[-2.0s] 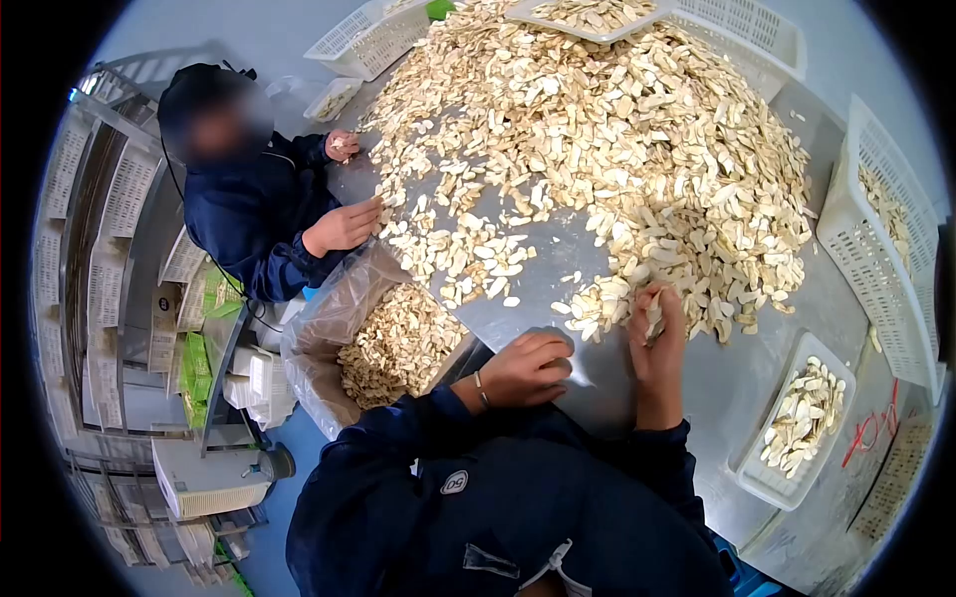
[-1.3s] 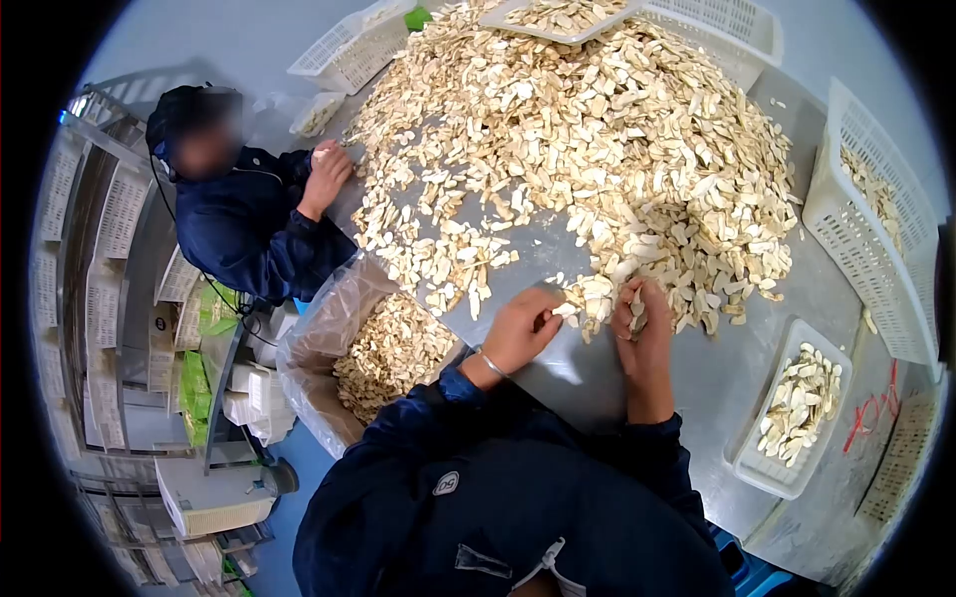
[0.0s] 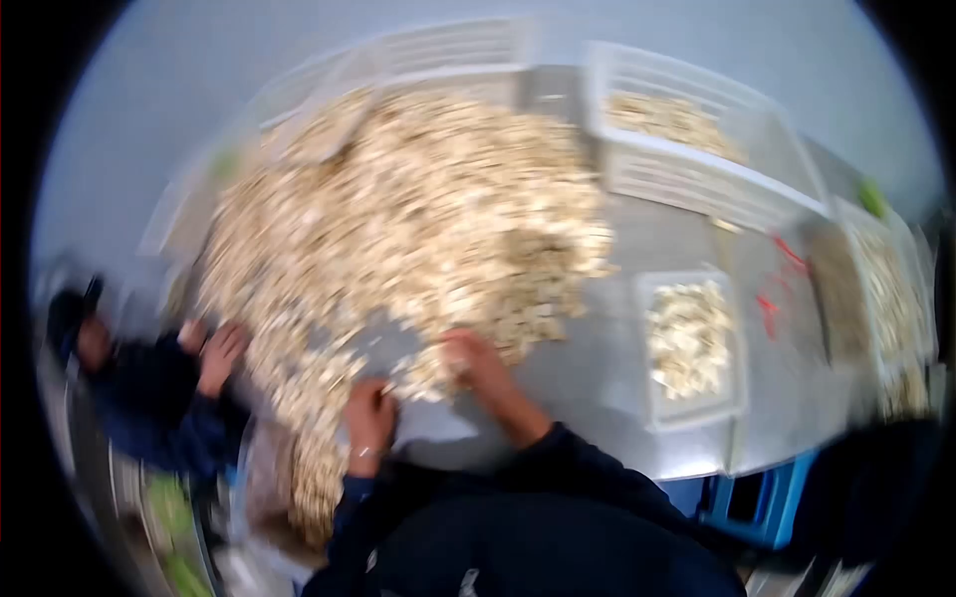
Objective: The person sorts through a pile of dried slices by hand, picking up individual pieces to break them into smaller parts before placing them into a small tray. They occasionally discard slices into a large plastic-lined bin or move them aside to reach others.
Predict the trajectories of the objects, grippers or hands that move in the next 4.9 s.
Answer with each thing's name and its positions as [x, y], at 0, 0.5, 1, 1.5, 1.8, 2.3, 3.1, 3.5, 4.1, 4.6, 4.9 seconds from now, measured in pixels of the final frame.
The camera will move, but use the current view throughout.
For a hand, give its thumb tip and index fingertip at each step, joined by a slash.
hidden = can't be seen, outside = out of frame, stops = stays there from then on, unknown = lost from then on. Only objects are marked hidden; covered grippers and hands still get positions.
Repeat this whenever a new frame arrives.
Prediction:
left hand: [388, 395]/[384, 386] [433, 386]/[423, 389] [506, 394]/[490, 407] [500, 405]/[489, 407] [499, 403]/[493, 412] [501, 416]/[500, 415] [486, 407]/[486, 401] [482, 422]/[480, 413] [393, 412]/[389, 408] [442, 330]/[438, 320] [405, 337]/[403, 334]
right hand: [451, 349]/[442, 344] [523, 344]/[513, 336] [723, 375]/[738, 362] [570, 396]/[580, 374] [504, 438]/[504, 418] [510, 434]/[507, 420] [502, 426]/[500, 409] [484, 405]/[477, 393] [473, 345]/[465, 350] [490, 340]/[483, 343] [484, 342]/[476, 347]

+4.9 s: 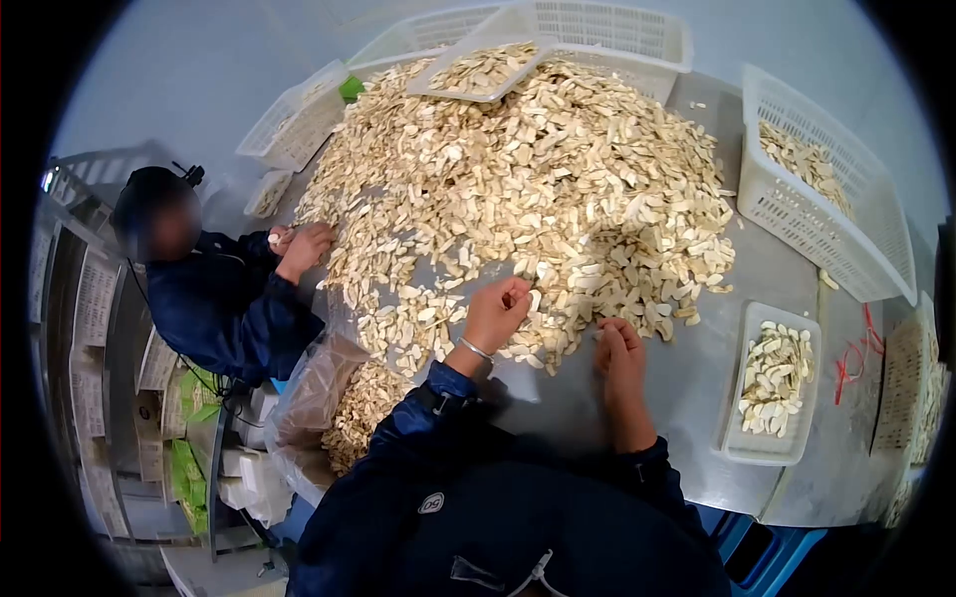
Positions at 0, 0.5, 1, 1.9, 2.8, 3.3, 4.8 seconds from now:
left hand: [529, 297]/[527, 293] [543, 330]/[546, 312] [532, 315]/[533, 305] [495, 334]/[499, 324] [460, 371]/[450, 369] [458, 435]/[454, 423] [501, 345]/[507, 330]
right hand: [608, 324]/[600, 327] [601, 328]/[595, 328] [592, 331]/[586, 328] [591, 332]/[585, 332] [586, 333]/[578, 332] [575, 341]/[569, 340] [589, 332]/[583, 331]

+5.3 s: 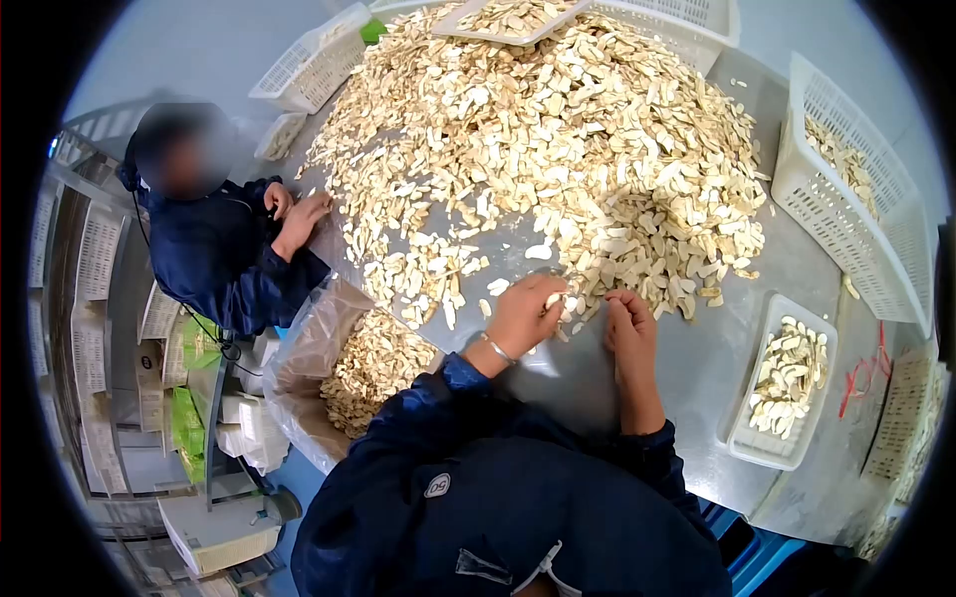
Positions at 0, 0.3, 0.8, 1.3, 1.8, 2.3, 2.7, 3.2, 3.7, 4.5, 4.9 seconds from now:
small pale dried slice: [554, 300] [522, 285] hidden hidden hidden hidden hidden hidden hidden hidden hidden
oval dried slice: hidden hidden hidden hidden hidden [606, 284] [595, 303] [603, 302] hidden hidden hidden
left hand: [563, 304]/[565, 283] [524, 293]/[527, 278] [532, 261]/[541, 250] [541, 265]/[538, 260] [619, 284]/[616, 258] [596, 288]/[598, 275] [595, 308]/[602, 297] [597, 297]/[592, 294] [607, 266]/[607, 259] [622, 291]/[623, 284] [611, 300]/[610, 296]
right hand: [613, 300]/[606, 298] [613, 300]/[605, 299] [611, 301]/[604, 298] [613, 301]/[605, 299] [645, 295]/[641, 284] [617, 297]/[621, 288] [598, 307]/[603, 303] [614, 301]/[611, 293] [631, 295]/[627, 285] [631, 293]/[621, 309] [617, 297]/[612, 315]

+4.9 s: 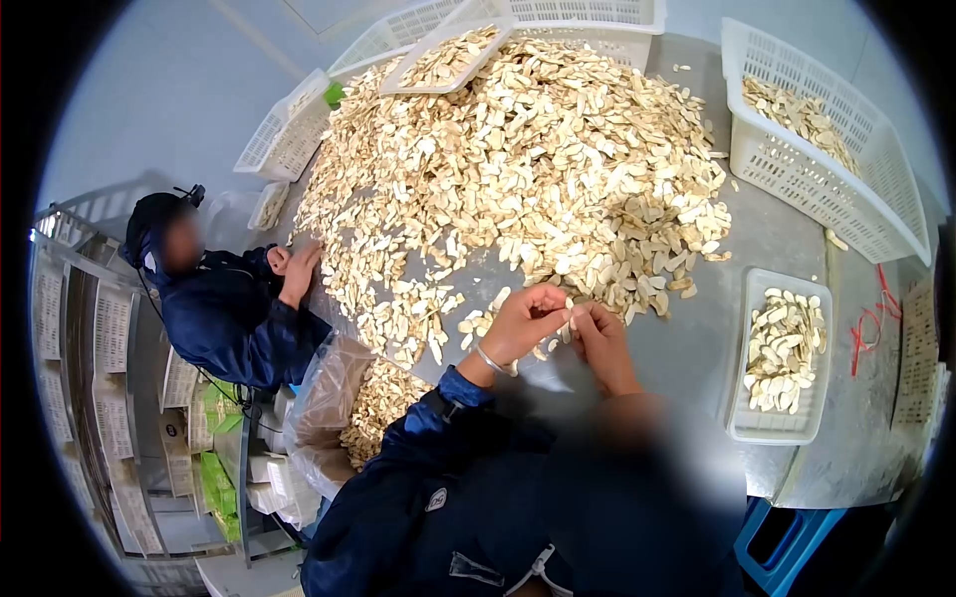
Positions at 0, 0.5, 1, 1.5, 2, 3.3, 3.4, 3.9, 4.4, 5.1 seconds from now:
small pale dried slice: hidden hidden [610, 255] [579, 267] hidden hidden hidden hidden hidden hidden
left hand: [569, 312]/[567, 308] [604, 237]/[612, 229] [614, 260]/[608, 254] [586, 254]/[589, 247] [494, 145]/[485, 158] [529, 328]/[529, 316] [529, 331]/[528, 316] [532, 344]/[536, 334] [551, 345]/[553, 329] [538, 324]/[549, 317]
right hand: [576, 308]/[575, 326] [583, 307]/[567, 305] [554, 332]/[541, 332] [550, 335]/[537, 333] [553, 331]/[541, 332] [565, 323]/[572, 312] [577, 311]/[586, 293] [564, 322]/[562, 313] [580, 314]/[572, 302] [557, 325]/[551, 327]

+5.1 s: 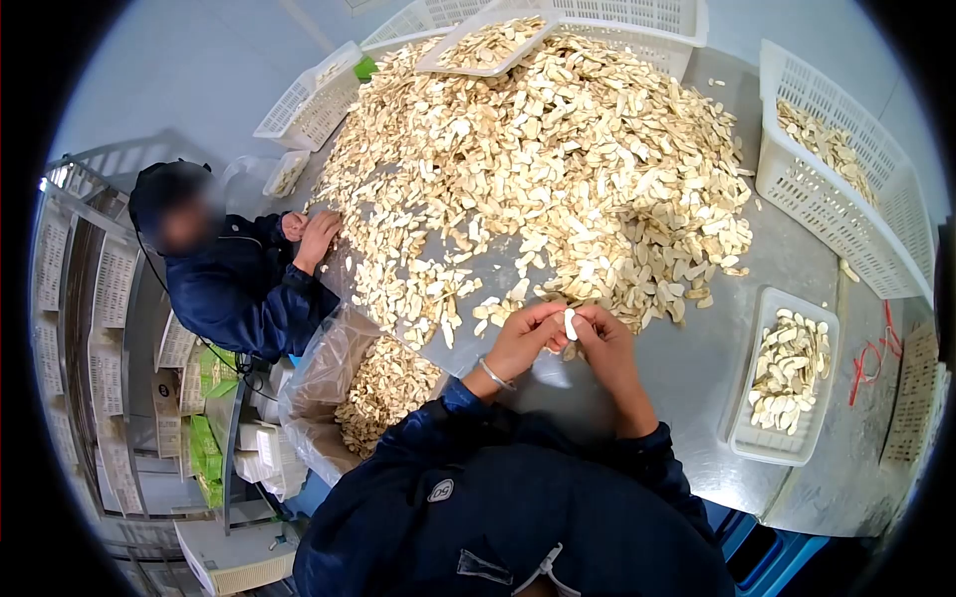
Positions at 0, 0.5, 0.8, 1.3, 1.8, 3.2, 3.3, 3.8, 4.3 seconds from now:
long pale dried slice: [569, 324] [570, 323] [563, 326] [559, 329] [567, 326] [553, 317] [554, 324] outside hidden
left hand: [559, 318]/[569, 312] [566, 326]/[567, 309] [563, 325]/[563, 306] [555, 326]/[560, 313] [535, 318]/[535, 306] [535, 299]/[540, 308] [522, 292]/[529, 302] [464, 308]/[471, 305] [490, 328]/[489, 319]
right hand: [577, 320]/[571, 322] [576, 319]/[570, 325] [571, 323]/[564, 323] [562, 331]/[558, 326] [577, 319]/[561, 314] [574, 324]/[572, 329] [571, 330]/[567, 335] [644, 78]/[616, 75] [600, 296]/[590, 291]

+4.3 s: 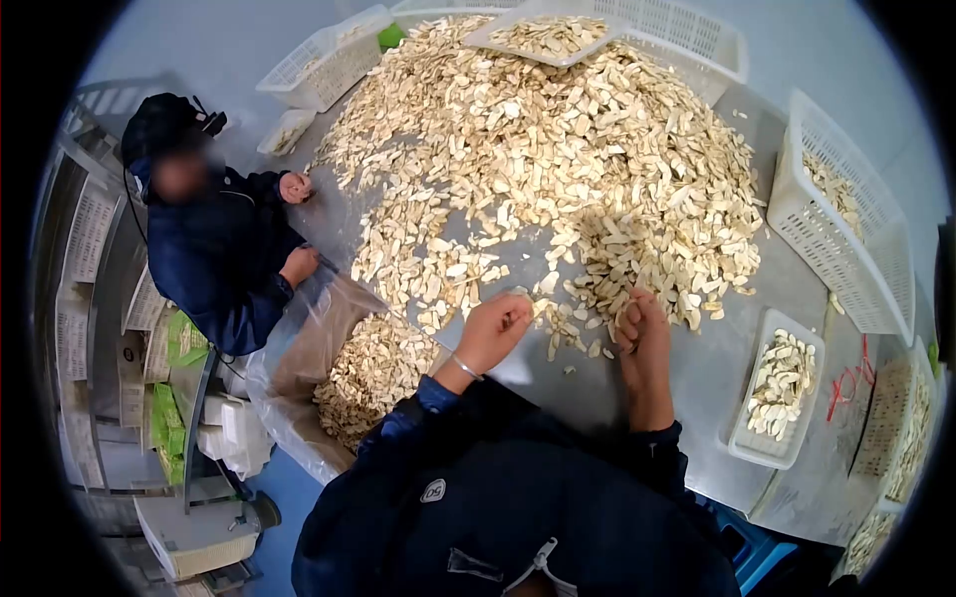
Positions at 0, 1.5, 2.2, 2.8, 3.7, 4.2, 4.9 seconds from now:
small cluster of dried slices: hidden hidden [563, 281] [548, 304] stops
left hand: [527, 318]/[525, 309] [584, 276]/[583, 251] [559, 279]/[556, 257] [516, 286]/[522, 278] [534, 293]/[534, 283] [536, 201]/[535, 191] [480, 287]/[478, 279]
right hand: [642, 298]/[633, 292] [642, 301]/[638, 295] [634, 302]/[627, 295] [630, 302]/[624, 297] [628, 303]/[621, 298] [624, 307]/[618, 300] [618, 304]/[607, 302]

